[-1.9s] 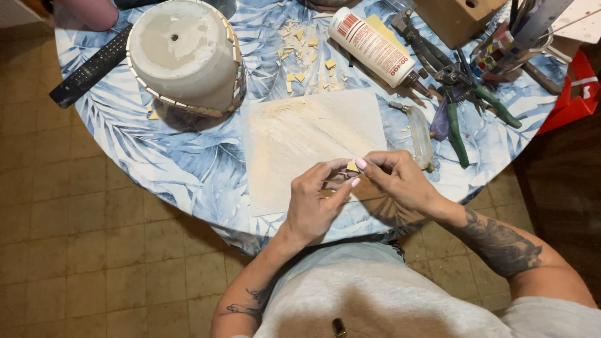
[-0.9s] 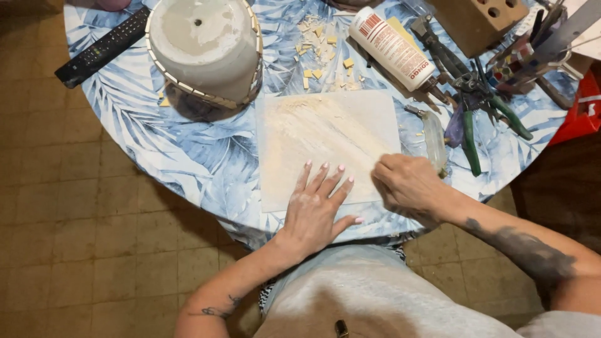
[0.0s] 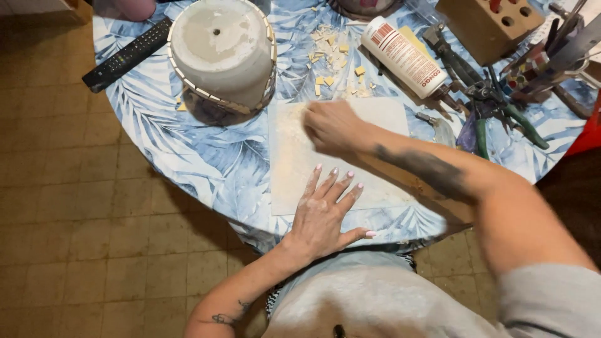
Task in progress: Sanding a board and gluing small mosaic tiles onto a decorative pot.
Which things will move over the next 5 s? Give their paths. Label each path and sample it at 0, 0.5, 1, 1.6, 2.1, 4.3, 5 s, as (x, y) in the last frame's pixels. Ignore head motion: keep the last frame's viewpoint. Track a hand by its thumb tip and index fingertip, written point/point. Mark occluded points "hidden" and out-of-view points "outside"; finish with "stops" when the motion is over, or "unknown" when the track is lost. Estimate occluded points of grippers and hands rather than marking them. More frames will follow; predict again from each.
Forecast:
small yellow mosaic tile: hidden hidden hidden (391, 170) (378, 175) (371, 171) (371, 173)
white glue bottle with red lettering: (406, 59) (406, 59) (406, 59) (406, 59) (406, 59) (507, 115) (506, 115)
left hand: (374, 236)/(361, 188) (373, 234)/(361, 184) (374, 233)/(363, 186) (397, 182)/(382, 169) (379, 183)/(375, 178) (370, 175)/(367, 167) (370, 177)/(368, 168)
right hand: (309, 128)/(315, 131) (374, 170)/(380, 173) (398, 187)/(396, 188) (398, 175)/(404, 181) (389, 176)/(401, 180) (504, 154)/(480, 122) (453, 144)/(445, 168)

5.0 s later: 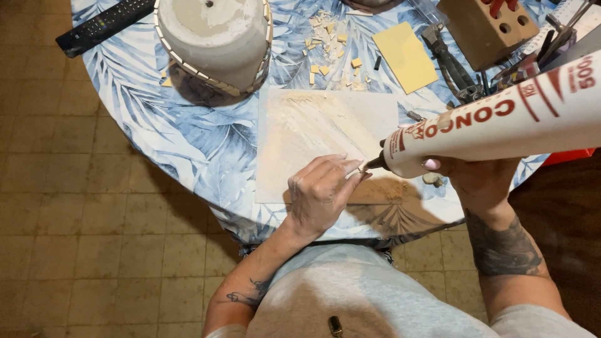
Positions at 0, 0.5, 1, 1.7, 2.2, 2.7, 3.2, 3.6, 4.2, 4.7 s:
small yellow mosaic tile: (362, 167) (362, 167) (364, 170) (342, 146) (337, 151) (301, 58) outside hidden hidden hidden
white glue bottle with red lettering: (498, 120) (498, 118) (499, 105) (404, 47) stops
gray pot with mosaic tiles: (214, 40) (214, 40) (214, 40) (214, 40) (214, 40) (214, 40) (216, 30) (217, 29) (212, 29) (193, 49)
left hand: (361, 171)/(360, 162) (362, 171)/(359, 162) (367, 177)/(361, 167) (330, 145)/(348, 144) (337, 154)/(339, 159) (240, 170)/(207, 119) (208, 96)/(145, 4) (204, 91)/outside (201, 89)/(156, 3) (198, 113)/(193, 92)
right hand: (444, 145)/(434, 168) (457, 159)/(491, 120) (491, 129)/(462, 94) (364, 133)/(366, 113) (337, 153)/(336, 144) (328, 20)/(321, 13) outside outside outside outside

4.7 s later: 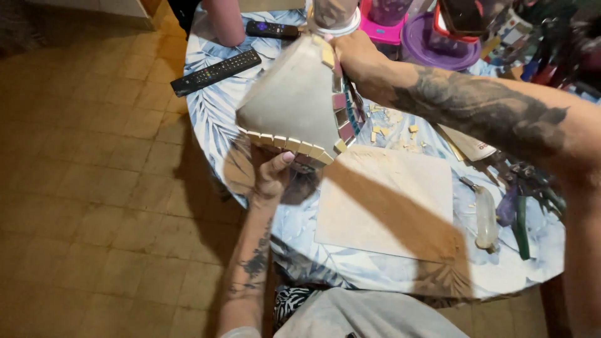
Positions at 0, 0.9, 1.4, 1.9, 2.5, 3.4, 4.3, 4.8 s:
small yellow mosaic tile: hidden (460, 143) (496, 126) (546, 161) (550, 160) (488, 118) (420, 222) (422, 229)
gray pot with mosaic tiles: (300, 103) (373, 165) (437, 210) (510, 227) (520, 211) (438, 196) (385, 197) (390, 200)
left hand: (292, 153)/(291, 136) (336, 199)/(341, 167) (385, 234)/(392, 196) (483, 240)/(473, 214) (509, 168)/(462, 168) (362, 185)/(365, 168) (319, 198)/(322, 181) (322, 203)/(324, 184)
right hand: (330, 44)/(318, 48) (462, 152)/(455, 135) (503, 130)/(493, 122) (560, 165)/(526, 150) (559, 162)/(538, 153) (496, 125)/(478, 117) (425, 235)/(423, 207) (428, 242)/(426, 216)

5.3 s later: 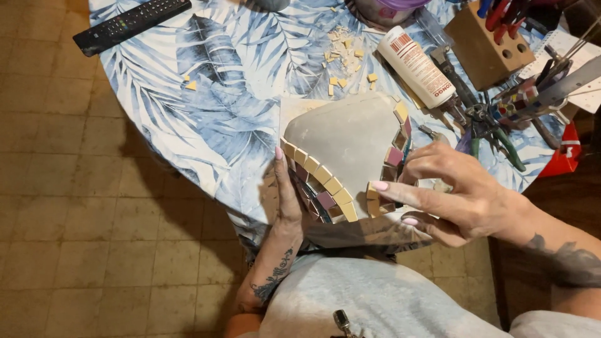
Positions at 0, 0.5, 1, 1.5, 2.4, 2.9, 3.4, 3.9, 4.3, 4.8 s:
small yellow mosaic tile: (373, 192) (377, 194) (380, 199) (381, 199) (371, 196) (390, 172) (382, 177) stops
left hand: (275, 170)/(277, 149) (277, 172)/(278, 151) (278, 175)/(277, 152) (278, 175)/(277, 153) (277, 171)/(276, 151) (282, 145)/(300, 122) (282, 146)/(278, 139) (283, 146)/(278, 141) (292, 139)/(284, 132) (301, 138)/(290, 126)
right hand: (412, 215)/(388, 183) (401, 211)/(382, 191) (401, 226)/(381, 197) (406, 225)/(383, 196) (468, 228)/(446, 163) (403, 234)/(396, 179) (396, 172)/(403, 180) (399, 176)/(401, 187) (397, 171)/(396, 185) (392, 181)/(392, 186)

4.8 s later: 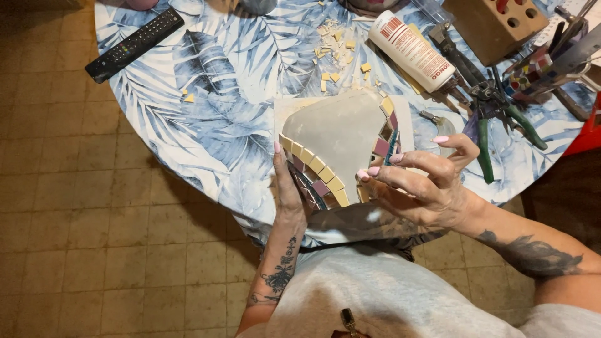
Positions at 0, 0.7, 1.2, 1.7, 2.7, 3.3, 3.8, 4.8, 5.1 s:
left hand: (279, 145)/(278, 132) (274, 154)/(272, 141) (270, 152)/(270, 145) (280, 156)/(277, 142) (273, 157)/(271, 145) (271, 150)/(280, 136) (274, 145)/(295, 125) stops
right hand: (370, 180)/(369, 185) (368, 181)/(368, 183) (369, 194)/(364, 178) (363, 179)/(361, 187) (371, 202)/(375, 171) (390, 163)/(361, 165) (376, 169)/(356, 174) (378, 178)/(359, 176) (379, 168)/(358, 173)

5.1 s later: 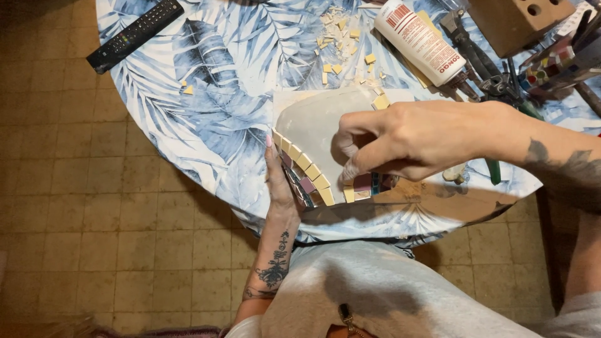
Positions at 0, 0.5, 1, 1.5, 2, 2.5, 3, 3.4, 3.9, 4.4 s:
small yellow mosaic tile: (348, 180) (348, 181) (334, 187) (342, 186) (353, 182) (353, 184) (354, 183) (353, 183) stops
square yellow mosaic tile: (370, 58) (370, 58) (370, 58) (370, 58) (375, 121) (335, 169) (337, 168) (338, 168) (338, 168) (350, 170)
left hand: (266, 145)/(288, 124) (269, 145)/(293, 126) (275, 142)/(299, 127) (268, 141)/(292, 126) (267, 154)/(272, 139) (265, 157)/(270, 141) (267, 157)/(271, 141) (266, 153)/(271, 138) (265, 159)/(271, 143) (263, 149)/(287, 128)
right hand: (365, 173)/(344, 177) (433, 67)/(427, 43) (396, 58)/(386, 46) (368, 60)/(372, 54) (383, 123)/(373, 109) (349, 168)/(323, 166) (351, 167)/(325, 167) (354, 164)/(325, 168) (357, 165)/(323, 159) (393, 100)/(379, 88)

